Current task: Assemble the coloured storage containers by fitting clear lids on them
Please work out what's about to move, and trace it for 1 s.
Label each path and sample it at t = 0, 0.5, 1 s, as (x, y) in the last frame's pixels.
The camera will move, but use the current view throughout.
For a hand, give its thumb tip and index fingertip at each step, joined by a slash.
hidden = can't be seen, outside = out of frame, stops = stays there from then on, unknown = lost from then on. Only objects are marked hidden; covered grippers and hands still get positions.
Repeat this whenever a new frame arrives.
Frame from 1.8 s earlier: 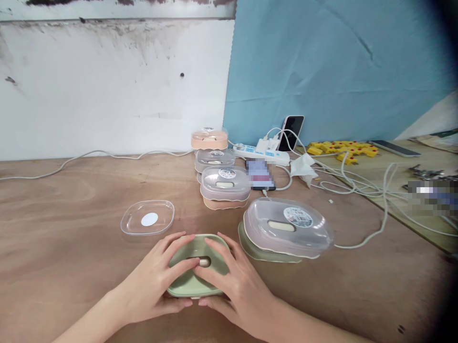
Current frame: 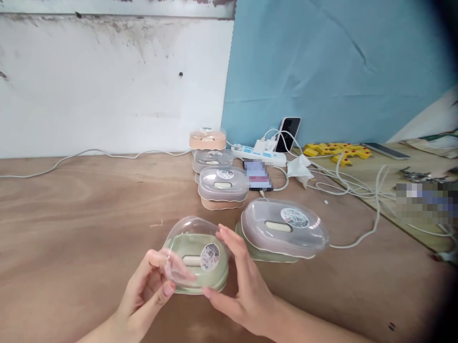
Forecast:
clear plastic lid with round sticker: (195, 253) (193, 270) (195, 259)
left hand: (167, 280)/(173, 282) (186, 310)/(184, 232) (184, 294)/(183, 228)
right hand: (211, 283)/(222, 234) (214, 302)/(205, 243) (208, 290)/(209, 239)

